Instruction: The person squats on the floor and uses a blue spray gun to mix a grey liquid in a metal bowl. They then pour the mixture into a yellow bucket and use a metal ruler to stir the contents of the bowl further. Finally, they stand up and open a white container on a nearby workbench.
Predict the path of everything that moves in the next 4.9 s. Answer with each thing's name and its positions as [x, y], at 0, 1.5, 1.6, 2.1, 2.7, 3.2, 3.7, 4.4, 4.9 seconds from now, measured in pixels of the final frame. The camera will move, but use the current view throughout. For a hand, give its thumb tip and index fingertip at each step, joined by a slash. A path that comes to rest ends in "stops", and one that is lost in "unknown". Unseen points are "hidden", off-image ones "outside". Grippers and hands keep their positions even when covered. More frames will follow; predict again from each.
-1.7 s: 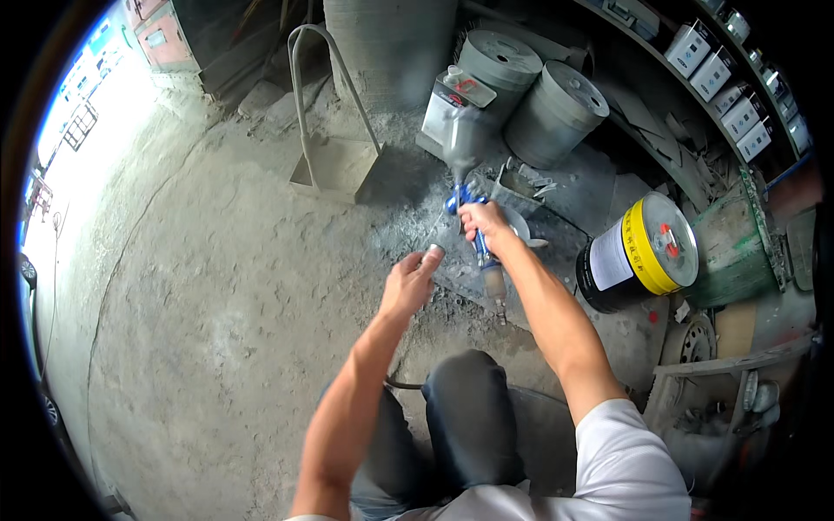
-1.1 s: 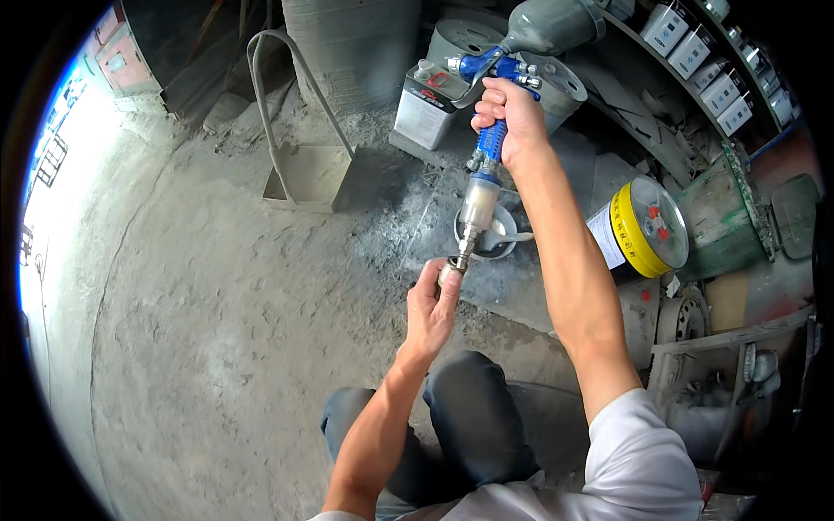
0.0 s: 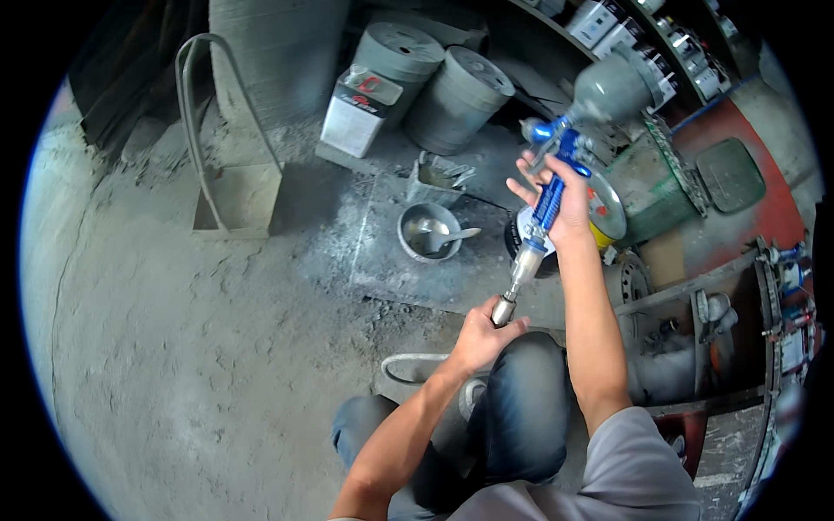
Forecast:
blue spray gun with grey cup: [564, 143] [572, 206] [572, 208] [582, 201] [578, 192] [573, 191] [585, 196] [571, 172] [497, 295]
grey air hose with metal coupler: [397, 361] [461, 347] [462, 348] [460, 339] [398, 351] [394, 350] [379, 350] [379, 391] [367, 392]
round grey spray cup lid: [639, 78] [649, 172] [647, 174] [651, 172] [650, 157] [654, 160] [659, 187] [663, 176] [523, 227]
left hand: [526, 321]/[505, 324] [557, 178]/[547, 181] [559, 180]/[550, 183] [561, 179]/[549, 165] [523, 286]/[507, 284] [521, 283]/[504, 282] [494, 310]/[491, 279] [440, 304]/[433, 297] [255, 351]/[231, 340]
right hand: [546, 157]/[535, 153] [555, 208]/[553, 200] [555, 208]/[553, 204] [564, 203]/[562, 208] [561, 197]/[560, 200] [557, 196]/[555, 191] [579, 195]/[571, 198] [555, 179]/[564, 204] [487, 313]/[493, 318]

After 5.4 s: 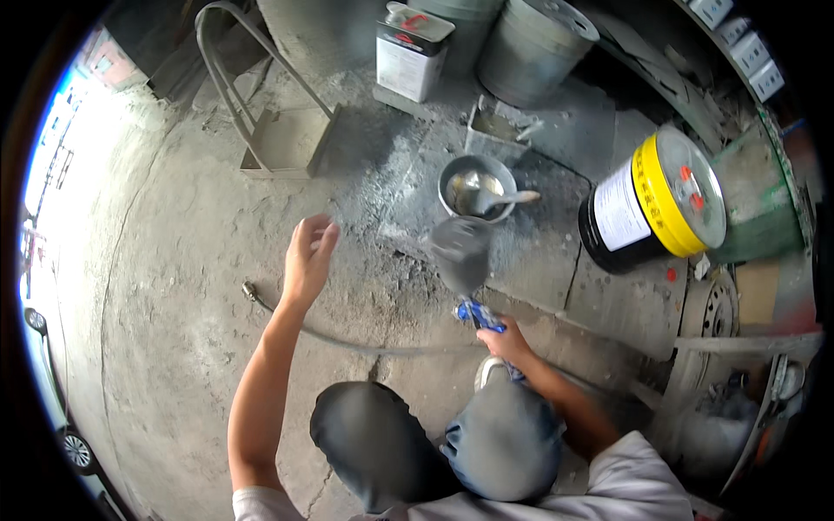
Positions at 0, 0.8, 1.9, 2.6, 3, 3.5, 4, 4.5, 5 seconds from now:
blue spray gun with grey cup: [474, 311] [483, 320] [581, 220] [594, 183] [570, 282] [569, 260] [590, 242] stops
round grey spray cup lid: [460, 237] [454, 290] [465, 181] [461, 169] [444, 181] [447, 184] [449, 185] [460, 190] [456, 187]
paint brush with wooden handle: [500, 199] [500, 199] [500, 199] [500, 199] [500, 199] [500, 199] [505, 181] [502, 198] [511, 187]
left hand: [334, 236]/[328, 224] [461, 312]/[471, 260] [462, 192]/[465, 178] [465, 193]/[470, 179] [434, 177]/[419, 181] [435, 178]/[425, 185] [445, 180]/[430, 179] [453, 194]/[451, 168] [447, 194]/[452, 165]
right hand: [479, 337]/[484, 339] [487, 337]/[475, 308] [578, 262]/[580, 227] [601, 236]/[595, 194] [565, 319]/[572, 290] [570, 278]/[576, 252] [502, 178]/[508, 176] [496, 209]/[500, 202] [505, 189]/[510, 191]

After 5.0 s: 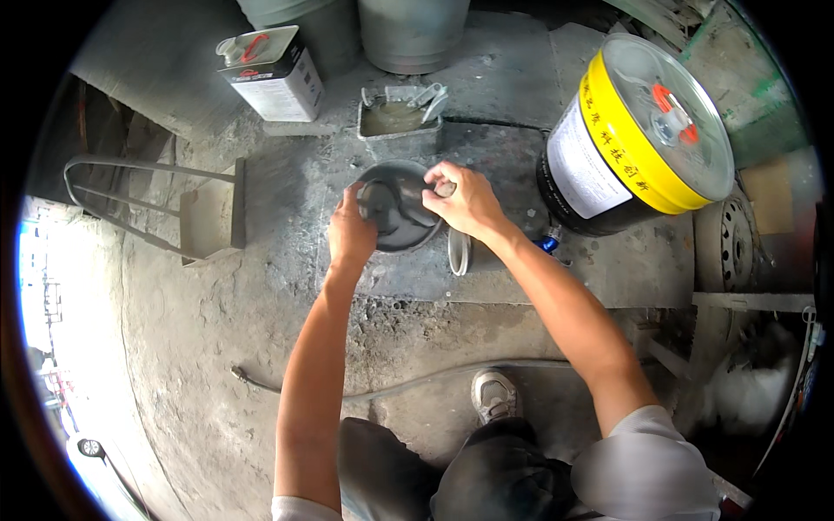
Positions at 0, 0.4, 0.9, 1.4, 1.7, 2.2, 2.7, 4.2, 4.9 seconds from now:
round grey spray cup lid: [375, 206] [377, 201] [386, 200] [379, 194] [382, 199] [380, 202] [387, 207] [388, 207] [397, 206]
paint brush with wooden handle: [426, 193] [416, 201] [411, 217] [409, 212] [411, 208] [413, 210] [424, 192] [402, 198] [420, 190]
left hand: [368, 218]/[361, 183] [373, 216]/[361, 183] [381, 213]/[374, 177] [372, 206]/[362, 173] [376, 213]/[365, 172] [356, 220]/[359, 187] [358, 218]/[363, 190] [376, 221]/[374, 184] [378, 225]/[373, 195]
right hand: [423, 195]/[433, 191] [420, 214]/[425, 203] [415, 232]/[417, 220] [410, 223]/[412, 214] [412, 222]/[417, 210] [412, 219]/[409, 208] [418, 201]/[420, 191] [436, 178]/[431, 185] [444, 178]/[444, 182]

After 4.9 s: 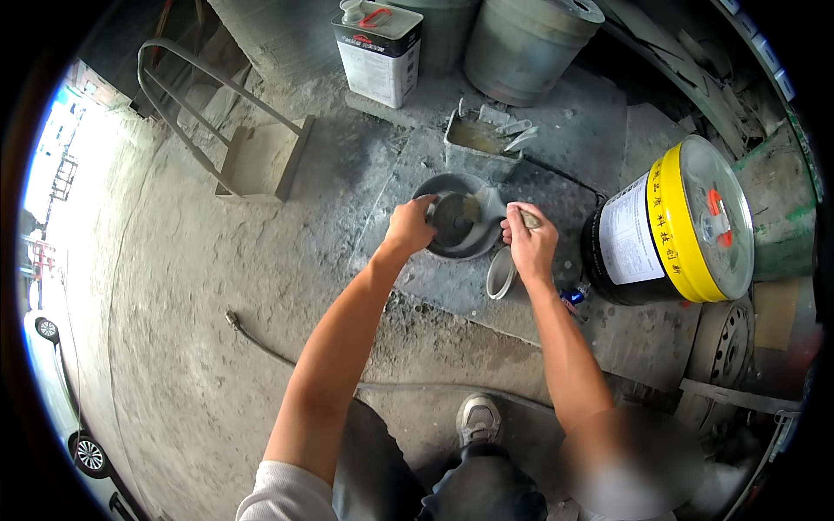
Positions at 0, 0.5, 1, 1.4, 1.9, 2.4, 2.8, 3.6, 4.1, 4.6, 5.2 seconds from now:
round grey spray cup lid: [451, 218] [440, 206] [444, 208] [436, 212] [442, 210] [445, 213] [445, 218] [449, 221] [444, 213] [449, 218] [418, 230]
paint brush with wooden handle: [500, 211] [472, 228] [466, 232] [469, 230] [472, 225] [486, 229] [497, 224] [500, 207] [471, 228] [494, 219] [465, 232]
left hand: [428, 229]/[432, 199] [431, 216]/[436, 192] [427, 215]/[431, 182] [420, 207]/[426, 187] [425, 218]/[430, 189] [421, 224]/[431, 191] [425, 216]/[428, 188] [425, 221]/[435, 201] [424, 216]/[429, 191] [425, 224]/[432, 198] [405, 223]/[418, 203]
right hand: [509, 208]/[506, 211] [480, 223]/[478, 225] [474, 234]/[474, 232] [473, 237]/[476, 231] [476, 232]/[478, 228] [485, 228]/[485, 221] [513, 212]/[509, 219] [523, 196]/[517, 202] [472, 226]/[475, 226] [496, 209]/[496, 211] [477, 238]/[480, 228]

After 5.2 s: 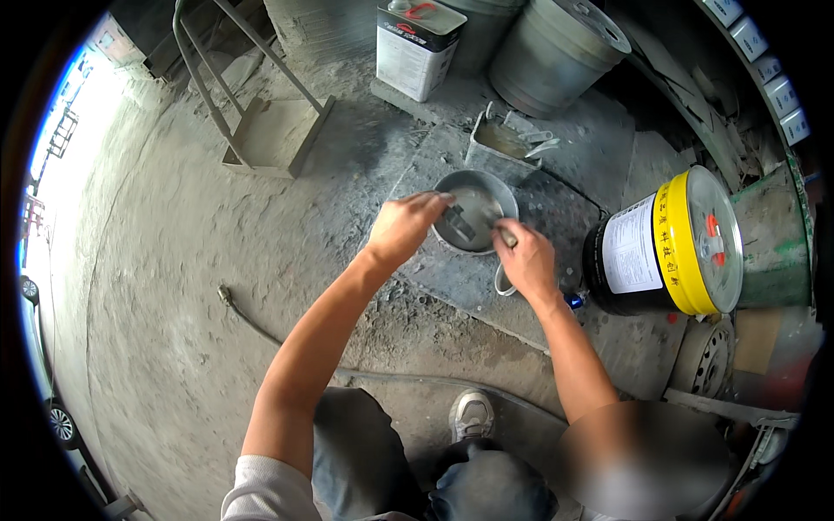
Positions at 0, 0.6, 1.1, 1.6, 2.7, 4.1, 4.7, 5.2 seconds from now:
blue spray gun with grey cup: [572, 301] [572, 301] [567, 306] [576, 310] [422, 196] stops
round grey spray cup lid: [447, 219] [387, 241] stops
paint brush with wooden handle: [486, 228] [469, 230] [473, 240] [473, 240] [492, 211] [485, 214] stops
left hand: [429, 212]/[445, 194] [374, 254]/[359, 239] [374, 260]/[368, 248] [438, 312]/[438, 291] [410, 213]/[405, 237] [428, 196]/[433, 219] [428, 196]/[438, 218] [422, 196]/[424, 217]
right hand: [497, 235]/[499, 226] [498, 260]/[481, 225] [548, 326]/[577, 308] [555, 322]/[586, 304] [485, 213]/[493, 211] [485, 227]/[488, 222] [492, 220]/[496, 219] [495, 223]/[500, 223]

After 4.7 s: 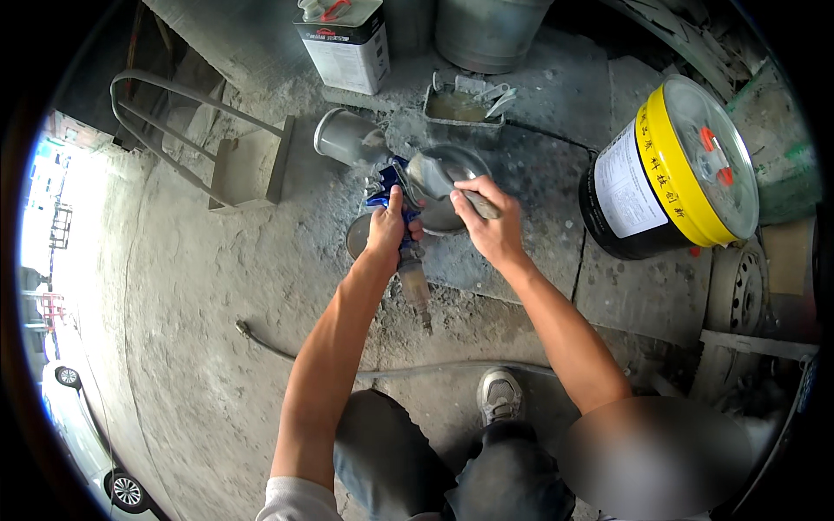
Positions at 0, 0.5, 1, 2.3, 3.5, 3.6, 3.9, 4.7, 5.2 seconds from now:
blue spray gun with grey cup: [392, 180] [390, 182] [395, 182] [399, 190] [392, 188] [393, 189] [406, 172] [405, 157] [361, 169]
paint brush with wooden handle: [453, 189] [456, 194] [445, 191] [486, 173] [438, 186] [444, 185] [483, 178] [443, 163] [479, 187]
left hand: [396, 187]/[413, 206] [391, 188]/[400, 208] [394, 188]/[415, 206] [397, 206]/[403, 228] [411, 215]/[410, 218] [411, 217]/[410, 219] [405, 201]/[413, 206] [420, 218]/[403, 192] [355, 221]/[350, 194]
right hand: [460, 195]/[465, 192] [466, 197]/[471, 195] [458, 200]/[460, 193] [489, 153]/[489, 165] [459, 169]/[457, 177] [458, 175]/[455, 183] [483, 168]/[491, 172] [459, 145]/[460, 156] [484, 174]/[488, 181]

